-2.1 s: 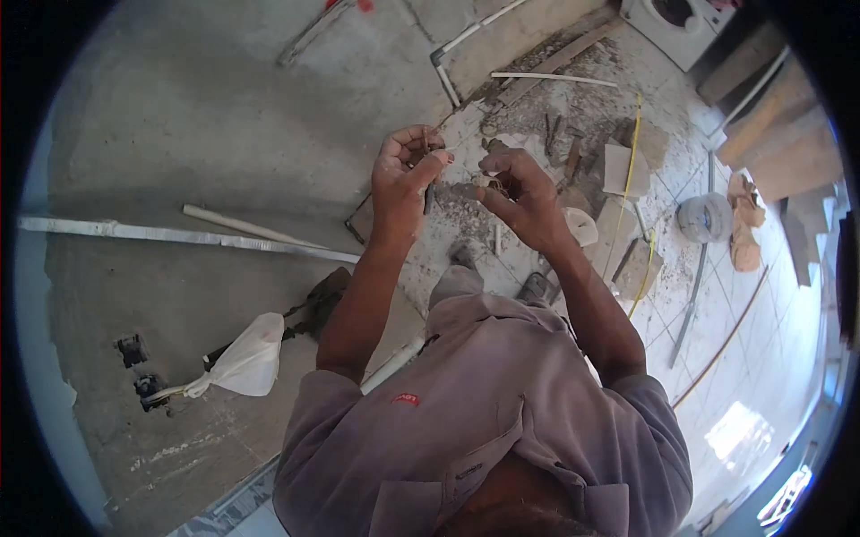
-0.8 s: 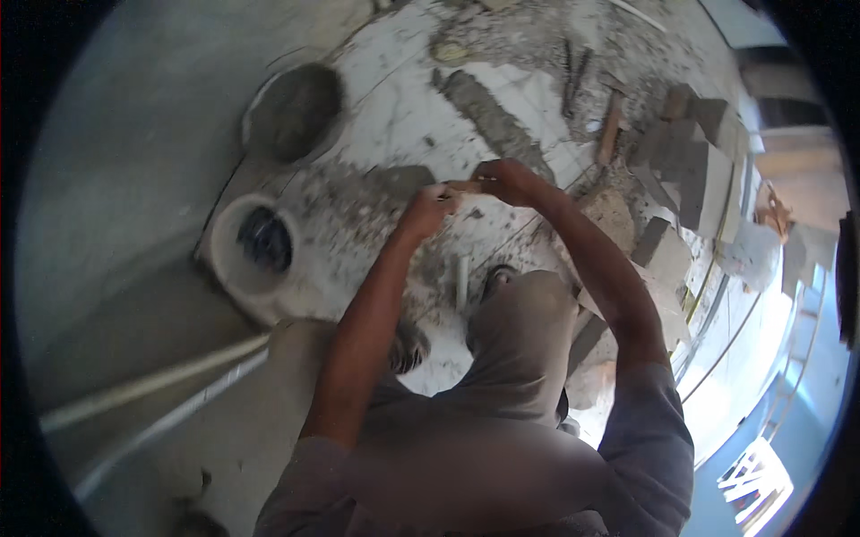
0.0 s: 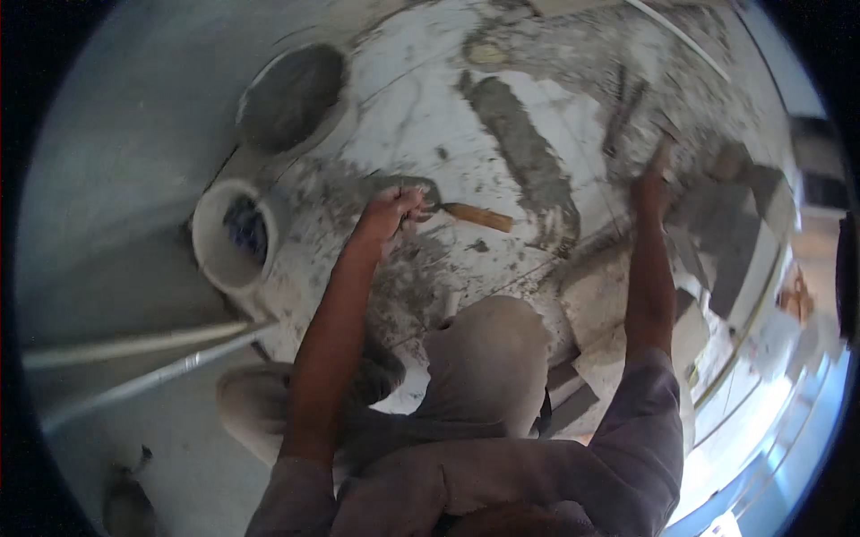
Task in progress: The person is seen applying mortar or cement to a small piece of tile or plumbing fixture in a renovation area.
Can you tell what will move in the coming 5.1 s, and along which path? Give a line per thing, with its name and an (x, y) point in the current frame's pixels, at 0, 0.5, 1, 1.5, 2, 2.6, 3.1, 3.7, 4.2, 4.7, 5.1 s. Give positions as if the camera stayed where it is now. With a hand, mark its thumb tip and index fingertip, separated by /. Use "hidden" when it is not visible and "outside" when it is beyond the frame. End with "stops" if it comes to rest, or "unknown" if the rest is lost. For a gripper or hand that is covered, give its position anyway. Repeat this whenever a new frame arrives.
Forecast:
white string with small metal weight (plumb line): (408, 212) (341, 194) (340, 207) (363, 197) (391, 174) (396, 175) (403, 170) stops
hammer with wooden handle: (660, 158) (529, 124) (406, 185) (419, 220) stops
masonry trowel with wooden handle: (433, 201) (433, 201) (433, 201) (382, 257) (439, 270) (341, 207) (350, 192) (343, 184) (354, 191) (353, 191) (359, 184)
left hand: (418, 192)/(419, 196) (342, 170)/(345, 171) (340, 185)/(344, 184) (365, 174)/(371, 173) (403, 149)/(407, 149) (403, 174)/(398, 173) (402, 163)/(398, 157) stops
right hand: (639, 172)/(656, 162) (536, 168)/(536, 159) (462, 205)/(452, 183) (476, 256)/(459, 241) (517, 306)/(514, 291) (451, 226)/(459, 203) (442, 220)/(454, 196) (437, 220)/(448, 190) (442, 219)/(450, 190) (438, 215)/(441, 188) (441, 216)/(449, 189)

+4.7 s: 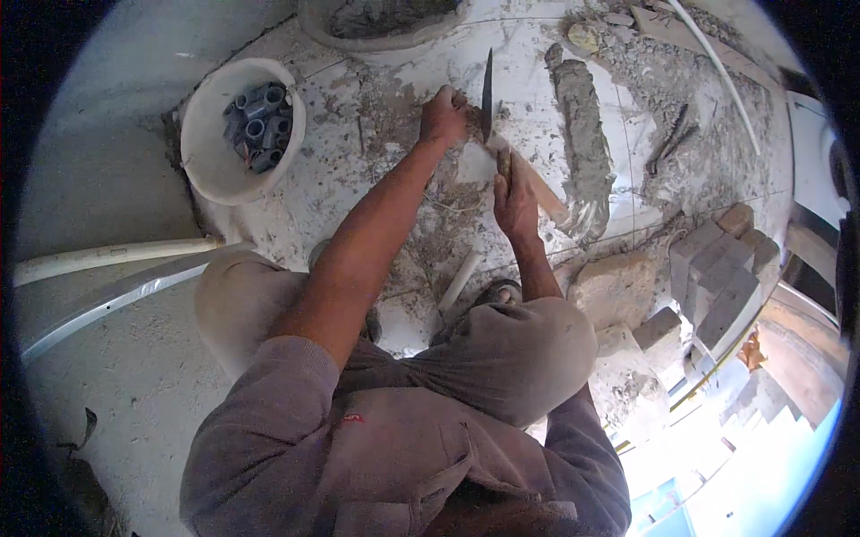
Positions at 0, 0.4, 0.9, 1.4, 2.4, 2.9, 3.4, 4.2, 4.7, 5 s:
white string with small metal weight (plumb line): (464, 107) (468, 108) (467, 108) (466, 108) (465, 107) (467, 106) (464, 117) (475, 91) (458, 123) (435, 115)
masonry trowel with wooden handle: (488, 114) (494, 110) (489, 115) (487, 113) (481, 111) (485, 110) (515, 75) (570, 182) stops
left hand: (467, 107)/(459, 100) (469, 105)/(462, 99) (469, 107)/(460, 99) (469, 107)/(459, 99) (465, 104)/(460, 99) (468, 105)/(461, 99) (463, 111)/(455, 104) (501, 98)/(494, 84) (564, 59)/(541, 48) (519, 25)/(518, 31)
right hand: (501, 172)/(513, 147) (505, 175)/(520, 151) (502, 174)/(517, 152) (501, 173)/(517, 150) (500, 171)/(517, 148) (499, 174)/(513, 151) (523, 129)/(522, 101) (486, 229)/(483, 221) (578, 117)/(575, 69) (613, 88)/(595, 57)

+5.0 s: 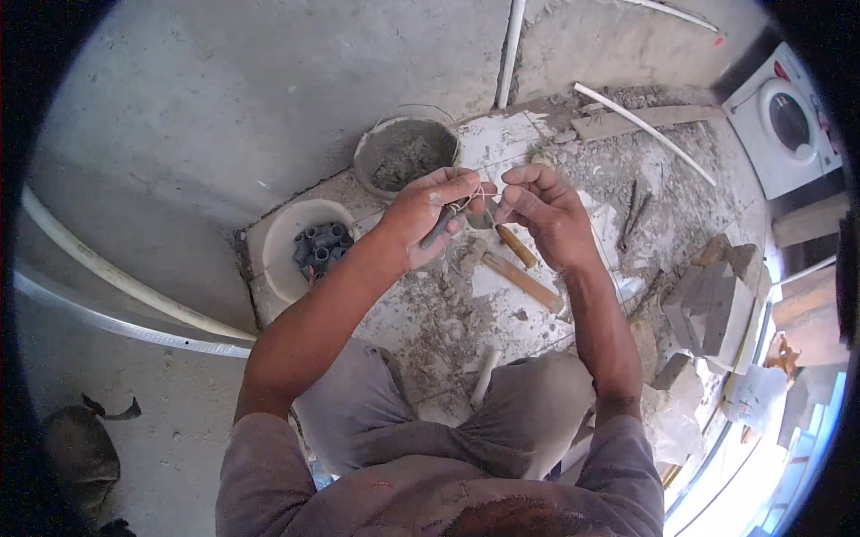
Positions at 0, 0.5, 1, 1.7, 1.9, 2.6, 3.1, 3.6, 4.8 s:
white string with small metal weight (plumb line): (445, 222) (443, 223) (450, 223) (464, 175) (458, 167) (453, 168) (486, 197) (497, 194) (497, 183)
left hand: (472, 173)/(474, 175) (467, 176)/(476, 186) (473, 173)/(485, 189) (446, 154)/(450, 165) (436, 147)/(435, 155) (446, 144)/(445, 150) (481, 178)/(484, 187) (485, 201)/(506, 196) (486, 168)/(504, 161)
right hand: (514, 186)/(507, 176) (544, 182)/(532, 178) (579, 184)/(565, 167) (651, 209)/(652, 202) (672, 206)/(673, 200) (757, 276)/(757, 243) (530, 182)/(526, 199) (541, 148)/(530, 164) (509, 133)/(524, 134)

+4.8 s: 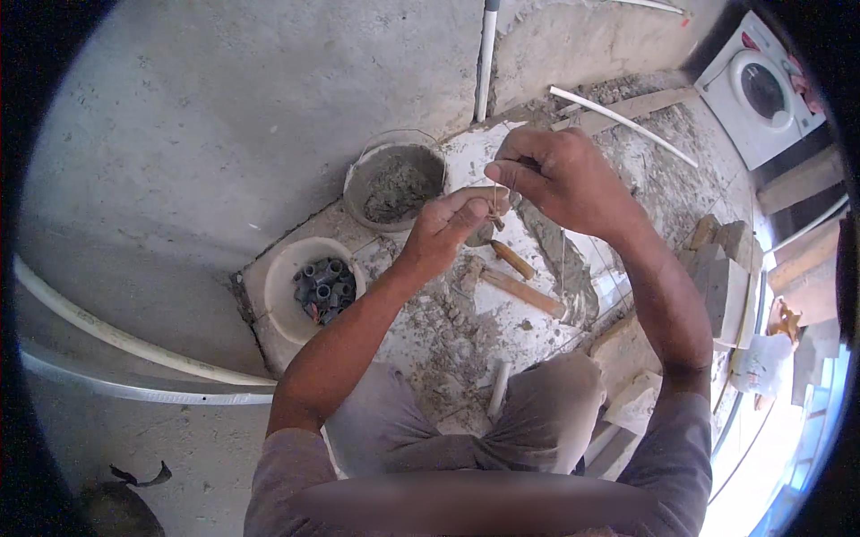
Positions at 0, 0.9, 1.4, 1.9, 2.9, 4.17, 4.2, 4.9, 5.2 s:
white string with small metal weight (plumb line): (496, 215) (465, 211) (477, 156) (505, 25) outside outside outside (463, 13) (455, 1)
left hand: (482, 200)/(497, 187) (481, 228)/(480, 227) (486, 203)/(487, 201) (477, 92)/(472, 101) (483, 23)/(479, 29) (480, 38)/(479, 46) (481, 38)/(481, 47) (478, 49)/(477, 50) (472, 41)/(473, 43)

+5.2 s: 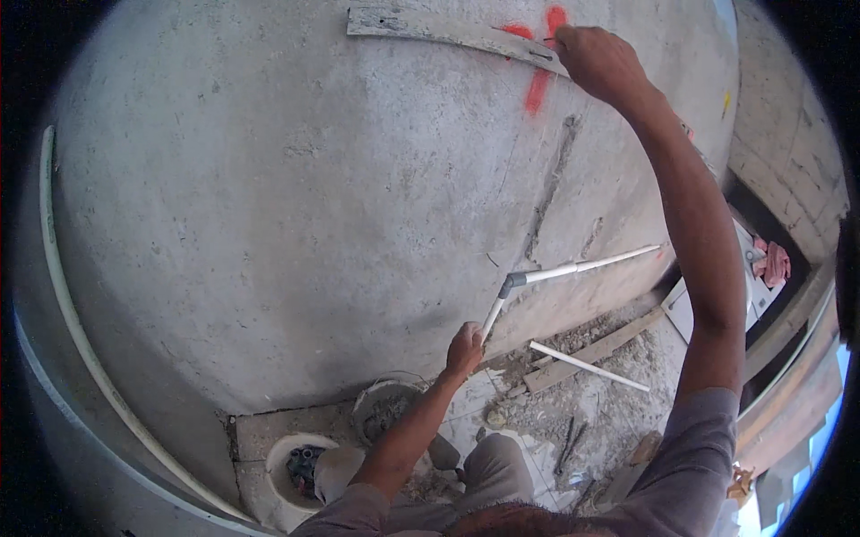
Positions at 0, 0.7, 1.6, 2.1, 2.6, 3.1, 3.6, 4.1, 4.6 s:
white string with small metal weight (plumb line): (478, 330) (476, 334) (471, 344) (460, 368) (451, 362) (458, 357) (453, 361) (446, 357) (437, 354)
left hand: (479, 327)/(479, 326) (479, 332)/(476, 329) (478, 343)/(473, 336) (472, 351)/(473, 346) (469, 329)/(466, 327) (464, 316)/(462, 301) (448, 342)/(445, 329) (439, 344)/(439, 330) (434, 345)/(434, 333)
right hand: (568, 44)/(578, 47) (556, 40)/(564, 40) (471, 207)/(481, 213) (424, 493)/(413, 481) (435, 480)/(428, 468) (439, 488)/(428, 471) (437, 502)/(430, 487) (437, 503)/(432, 489) outside/(491, 520)

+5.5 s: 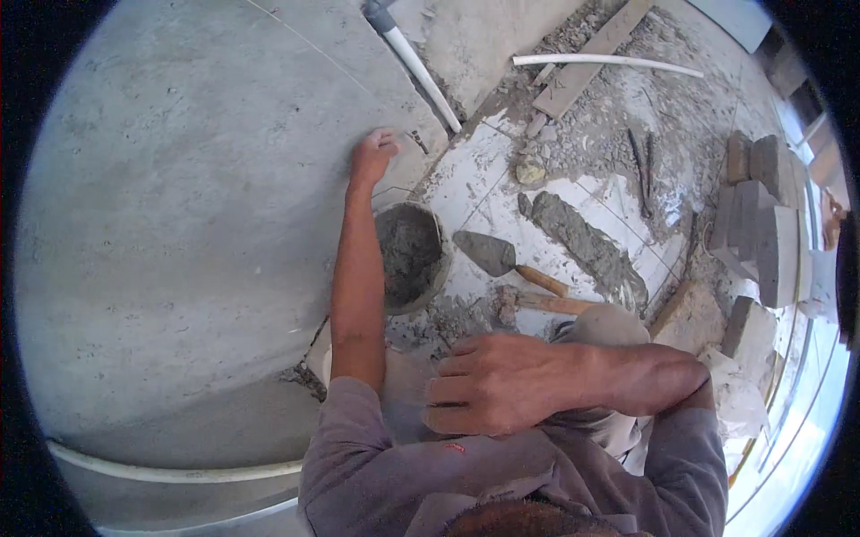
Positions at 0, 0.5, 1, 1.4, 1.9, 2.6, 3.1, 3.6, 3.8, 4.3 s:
left hand: (394, 145)/(391, 128) (398, 145)/(393, 133) (402, 145)/(393, 132) (398, 135)/(389, 123) (408, 123)/(397, 116) stops
right hand: (465, 424)/(448, 409) (468, 406)/(451, 392) (473, 402)/(458, 386) (475, 397)/(450, 382) (482, 389)/(453, 373) (487, 390)/(449, 378) (488, 393)/(453, 379) (491, 395)/(452, 382) (492, 397)/(437, 385) (488, 398)/(451, 387)

